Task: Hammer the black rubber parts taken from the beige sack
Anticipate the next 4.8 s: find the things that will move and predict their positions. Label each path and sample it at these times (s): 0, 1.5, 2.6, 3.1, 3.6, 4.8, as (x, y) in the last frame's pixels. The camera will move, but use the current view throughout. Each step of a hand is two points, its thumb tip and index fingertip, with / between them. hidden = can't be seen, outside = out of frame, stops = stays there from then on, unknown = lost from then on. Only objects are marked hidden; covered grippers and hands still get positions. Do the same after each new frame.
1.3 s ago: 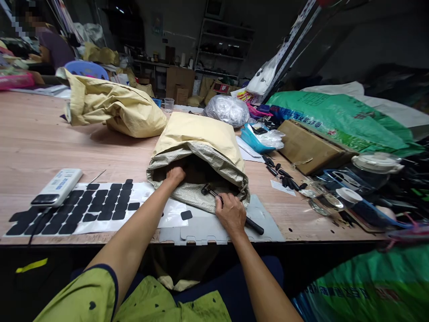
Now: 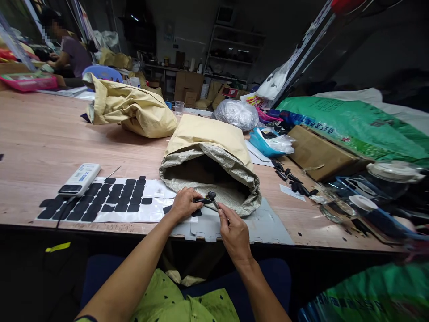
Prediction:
small hammer with black handle: (217, 207) (228, 200) (229, 200) (228, 199) (229, 200) (227, 211)
left hand: (202, 203)/(204, 199) (188, 257)/(189, 255) (197, 249)/(193, 252) unknown
right hand: (221, 211)/(217, 203) (229, 200)/(228, 196) (229, 199)/(228, 196) (229, 199)/(228, 196) (228, 199)/(228, 196) (232, 216)/(228, 209)

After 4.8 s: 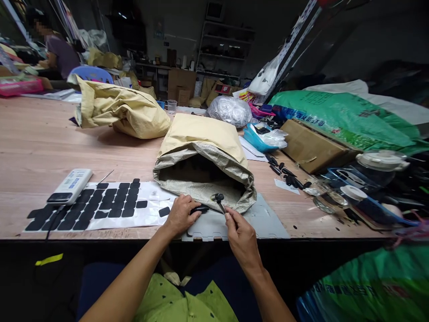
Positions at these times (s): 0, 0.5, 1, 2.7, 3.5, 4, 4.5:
small hammer with black handle: (223, 209) (220, 216) (223, 201) (227, 195) (228, 196) (226, 204) (214, 219)
right hand: (228, 214)/(224, 207) (223, 221)/(218, 211) (226, 203)/(222, 197) (226, 196)/(225, 192) (226, 196)/(226, 192) (228, 206)/(224, 204) (216, 224)/(211, 211)

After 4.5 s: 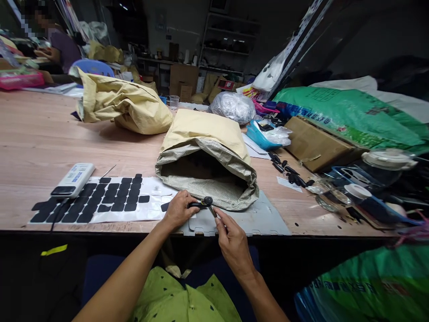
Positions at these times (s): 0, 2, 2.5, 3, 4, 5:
small hammer with black handle: (215, 215) (226, 194) (225, 195) (225, 195) (227, 198) (210, 214)
right hand: (217, 219)/(212, 207) (225, 196)/(225, 191) (225, 195)/(224, 192) (225, 195)/(224, 192) (228, 201)/(224, 195) (215, 215)/(208, 209)

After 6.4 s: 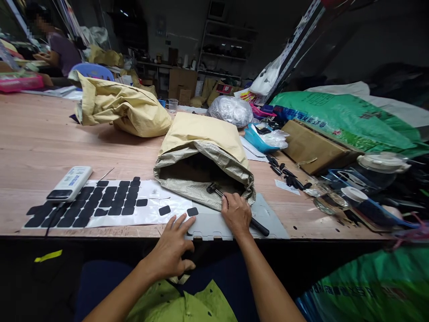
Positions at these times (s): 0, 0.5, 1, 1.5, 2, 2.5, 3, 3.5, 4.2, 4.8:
small hammer with black handle: (224, 196) (224, 198) (224, 196) (225, 196) (221, 206) (214, 213) (217, 200) (222, 194) stops
right hand: (224, 197)/(224, 195) (224, 197)/(224, 195) (224, 197)/(224, 194) (224, 197)/(223, 195) (224, 207)/(219, 203) (217, 217)/(211, 213) (220, 201)/(216, 197) (222, 194)/(222, 193) stops

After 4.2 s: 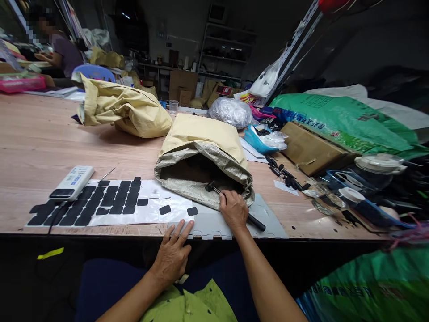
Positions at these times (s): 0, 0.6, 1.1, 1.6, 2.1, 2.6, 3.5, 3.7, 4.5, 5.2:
small hammer with black handle: (223, 194) (223, 194) (222, 194) (222, 195) (223, 193) (219, 215) (222, 196) stops
left hand: (187, 251)/(187, 253) (189, 248)/(189, 250) (195, 179)/(196, 174) (197, 171)/(195, 170) (197, 212)/(198, 208) (196, 211)/(198, 207) (197, 213)/(196, 208) (197, 215)/(197, 210) (186, 252)/(186, 251) (197, 198)/(199, 195)
right hand: (222, 195)/(222, 193) (222, 195)/(222, 193) (223, 195)/(222, 193) (222, 195)/(222, 193) (224, 194)/(223, 192) (221, 220)/(217, 209) (222, 198)/(221, 195) stops

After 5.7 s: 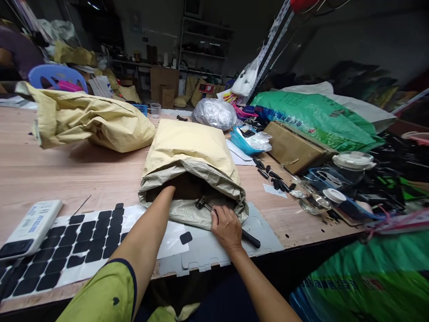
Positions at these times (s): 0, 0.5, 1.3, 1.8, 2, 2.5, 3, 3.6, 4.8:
small hammer with black handle: (213, 210) (214, 211) (214, 211) (228, 230) (229, 228) (228, 228) (228, 218) (232, 225) (212, 215)
beige sack with grey woven lining: (192, 168) (192, 168) (195, 171) (192, 180) (192, 180) (192, 180) (197, 178) (195, 181) (191, 180)
black rubber part: hidden hidden (145, 175) (126, 210) (119, 200) (128, 215) (138, 231) (132, 230) (124, 208)
right hand: (214, 212)/(214, 209) (214, 212)/(214, 209) (214, 212)/(214, 210) (211, 221)/(215, 227) (206, 217)/(207, 215) (206, 215)/(206, 210) (205, 209)/(205, 208) (212, 221)/(211, 222) (208, 155)/(220, 153)

